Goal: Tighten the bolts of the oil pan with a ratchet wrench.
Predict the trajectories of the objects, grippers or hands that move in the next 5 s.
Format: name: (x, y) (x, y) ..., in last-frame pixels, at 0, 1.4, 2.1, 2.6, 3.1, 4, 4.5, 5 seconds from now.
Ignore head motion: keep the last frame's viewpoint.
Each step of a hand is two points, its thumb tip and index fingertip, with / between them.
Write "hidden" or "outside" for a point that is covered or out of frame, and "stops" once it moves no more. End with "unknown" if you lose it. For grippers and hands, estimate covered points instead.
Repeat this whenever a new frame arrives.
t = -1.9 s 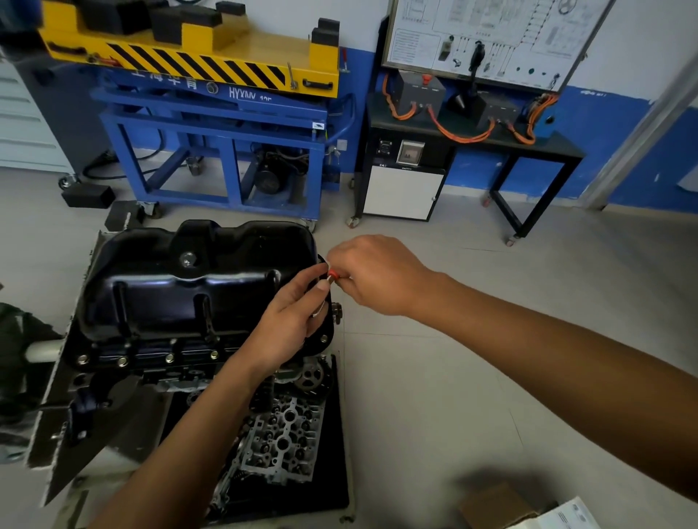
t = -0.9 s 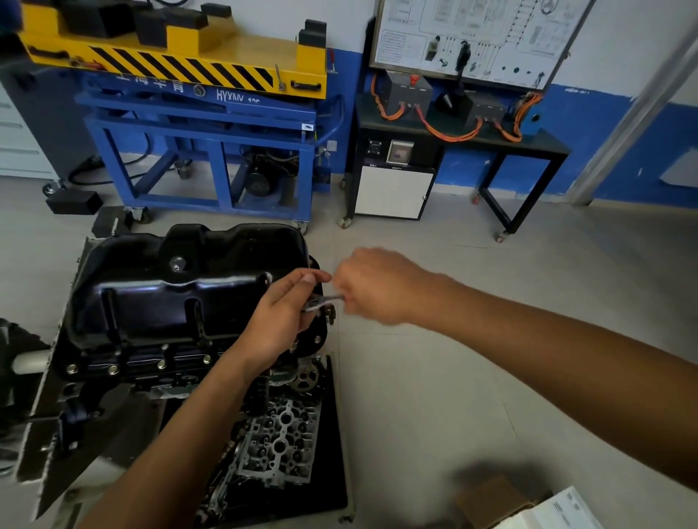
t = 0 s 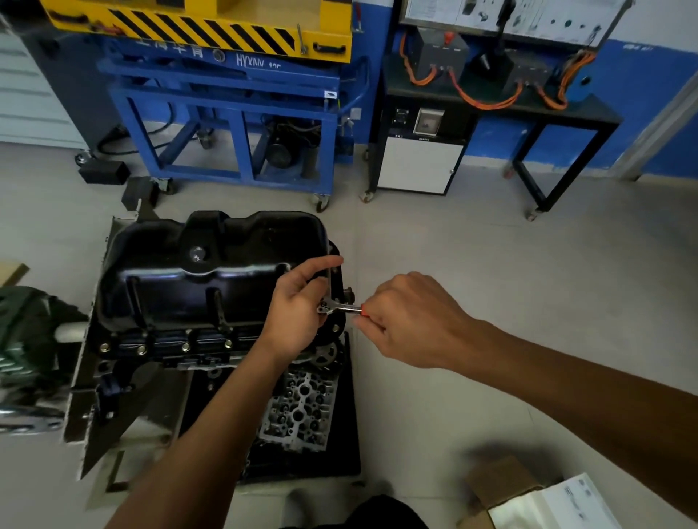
red-handled ratchet wrench: (359, 311) (273, 357) (305, 284) (285, 346) (295, 341) (268, 350) (316, 315) (302, 320)
left hand: (318, 280)/(341, 260) (274, 278)/(290, 295) (290, 290)/(313, 273) (284, 269)/(301, 284) (271, 278)/(298, 286) (270, 269)/(292, 290) (283, 282)/(315, 281) (268, 271)/(292, 284)
right hand: (356, 312)/(393, 326) (250, 372)/(288, 379) (325, 274)/(320, 281) (263, 358)/(304, 366) (288, 365)/(313, 351) (247, 368)/(291, 375) (321, 330)/(338, 320) (299, 336)/(325, 335)

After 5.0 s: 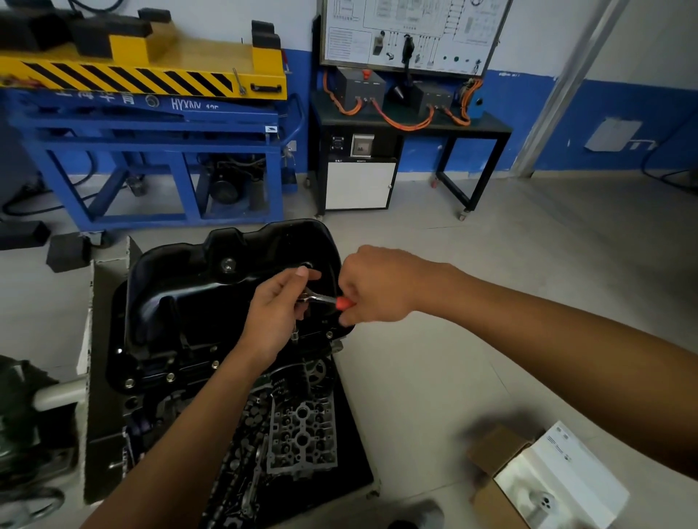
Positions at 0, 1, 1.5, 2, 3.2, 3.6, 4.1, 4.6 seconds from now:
red-handled ratchet wrench: (340, 302) (336, 277) (315, 329) (347, 285) (335, 330) (324, 282) (321, 318) (340, 324)
left hand: (302, 267)/(322, 276) (311, 268)/(341, 269) (305, 267)/(324, 282) (320, 277)/(344, 279) (316, 278)/(340, 292) (313, 273)/(335, 263) (305, 265)/(319, 284) (314, 277)/(337, 286)
right hand: (341, 316)/(366, 308) (345, 273)/(354, 280) (301, 342)/(341, 334) (350, 292)/(364, 283) (322, 336)/(355, 328) (325, 277)/(331, 279) (311, 324)/(339, 323) (331, 342)/(352, 326)

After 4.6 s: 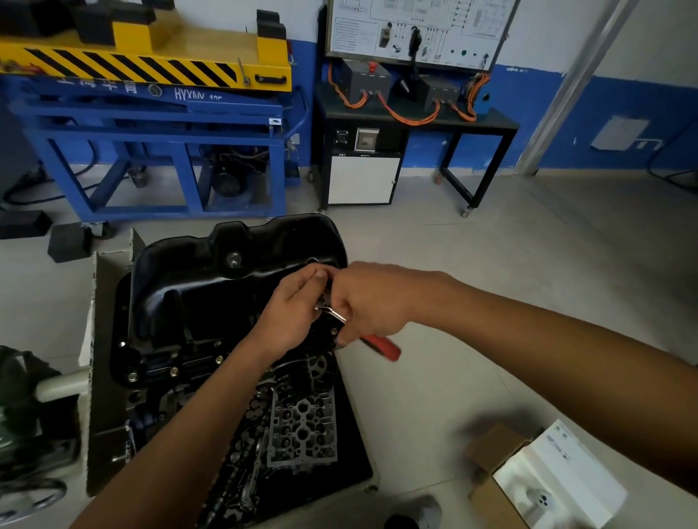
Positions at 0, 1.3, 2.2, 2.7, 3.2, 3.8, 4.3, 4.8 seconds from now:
red-handled ratchet wrench: (347, 322) (349, 297) (329, 329) (345, 275) (341, 315) (355, 293) (348, 287) (330, 337)
left hand: (321, 273)/(344, 283) (319, 271)/(347, 287) (305, 266)/(327, 271) (322, 269)/(347, 266) (316, 261)/(334, 267) (324, 273)/(348, 273) (311, 263)/(332, 271) (318, 271)/(337, 278)
right hand: (338, 339)/(360, 324) (345, 305)/(363, 296) (319, 350)/(351, 337) (356, 266)/(359, 270) (329, 330)/(367, 335) (361, 294)/(370, 290) (343, 298)/(370, 295) (316, 356)/(354, 349)

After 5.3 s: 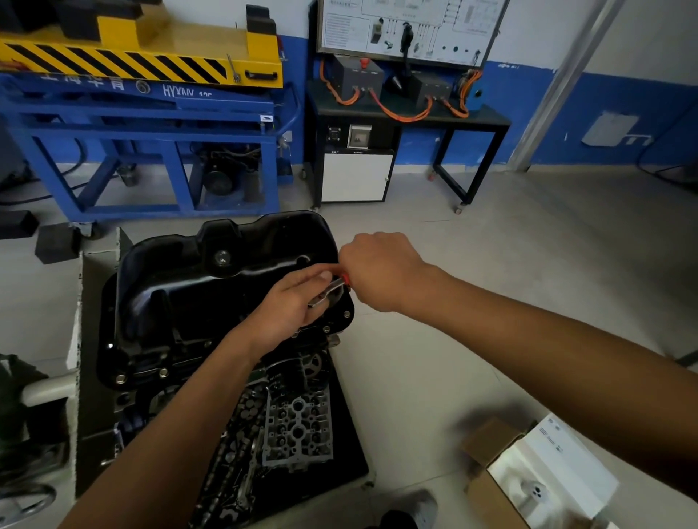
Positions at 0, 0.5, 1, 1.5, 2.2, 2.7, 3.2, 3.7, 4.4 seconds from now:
red-handled ratchet wrench: (342, 280) (323, 326) (343, 313) (338, 292) (333, 329) (339, 279) (322, 331) (340, 280) (313, 336)
left hand: (326, 271)/(349, 272) (309, 261)/(330, 279) (307, 273)/(333, 285) (302, 264)/(319, 274) (300, 266)/(326, 278) (313, 267)/(333, 268) (306, 267)/(324, 284) (320, 274)/(342, 271) (298, 266)/(319, 278)
right hand: (358, 275)/(356, 270) (311, 342)/(350, 343) (342, 330)/(363, 312) (335, 299)/(360, 297) (329, 352)/(356, 339) (344, 279)/(364, 284) (311, 342)/(351, 343) (350, 272)/(362, 280) (300, 334)/(339, 346)

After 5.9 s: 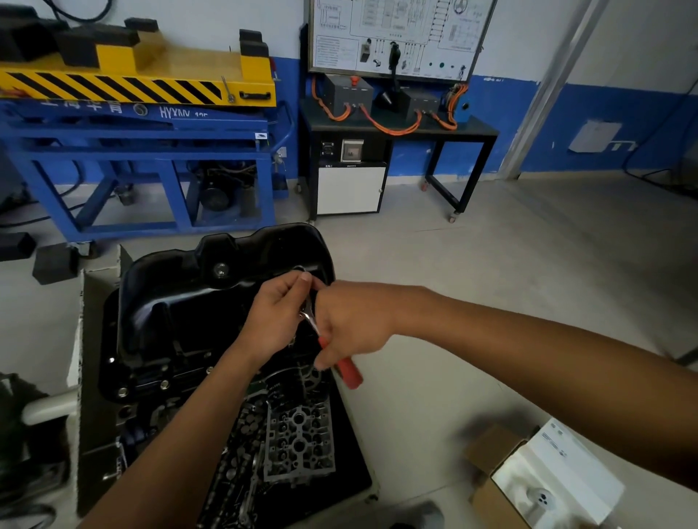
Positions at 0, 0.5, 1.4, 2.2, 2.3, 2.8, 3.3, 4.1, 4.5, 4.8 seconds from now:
red-handled ratchet wrench: (323, 340) (332, 341) (322, 336) (337, 284) (337, 282) (310, 341) (339, 306) (337, 304) (335, 315) (343, 303)
left hand: (306, 272)/(325, 290) (314, 279)/(323, 304) (299, 269)/(319, 274) (320, 283)/(336, 272) (325, 285)/(342, 275) (296, 271)/(315, 280) (305, 275)/(331, 279) (310, 275)/(326, 271) (304, 286)/(323, 274) (312, 272)/(331, 283)
right hand: (314, 356)/(351, 345) (333, 366)/(356, 347) (315, 349)/(354, 354) (342, 281)/(352, 276) (343, 278)/(353, 277) (301, 356)/(340, 357) (350, 311)/(358, 305) (347, 303)/(358, 304) (332, 320)/(355, 323) (342, 310)/(360, 304)

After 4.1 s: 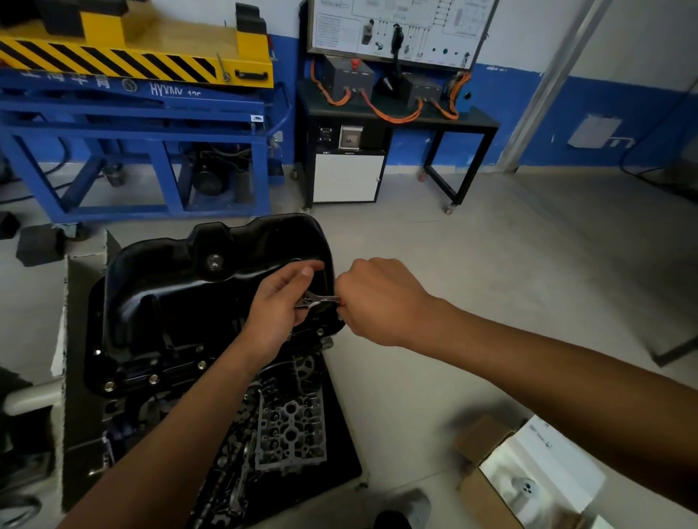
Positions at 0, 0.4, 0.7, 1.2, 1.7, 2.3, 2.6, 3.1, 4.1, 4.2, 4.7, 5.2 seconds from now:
red-handled ratchet wrench: (337, 300) (334, 312) (343, 299) (291, 300) (285, 317) (277, 360) (272, 364) (296, 318) (274, 351) (272, 352) (274, 364) (298, 299)
left hand: (308, 269)/(326, 265) (303, 280)/(322, 268) (311, 266)/(331, 278) (246, 268)/(269, 280) (238, 279)/(262, 292) (256, 281)/(279, 297) (260, 278)/(278, 301) (263, 282)/(283, 290) (251, 284)/(278, 294) (248, 285)/(276, 300) (247, 299)/(271, 317) (259, 305)/(281, 302)
right hand: (347, 300)/(359, 302) (331, 317)/(356, 322) (342, 307)/(361, 302) (293, 309)/(316, 309) (284, 324)/(307, 324) (256, 381)/(296, 370) (249, 385)/(289, 374) (298, 333)/(315, 321) (270, 382)/(301, 366) (266, 384)/(300, 368) (265, 393)/(303, 376) (310, 308)/(322, 296)

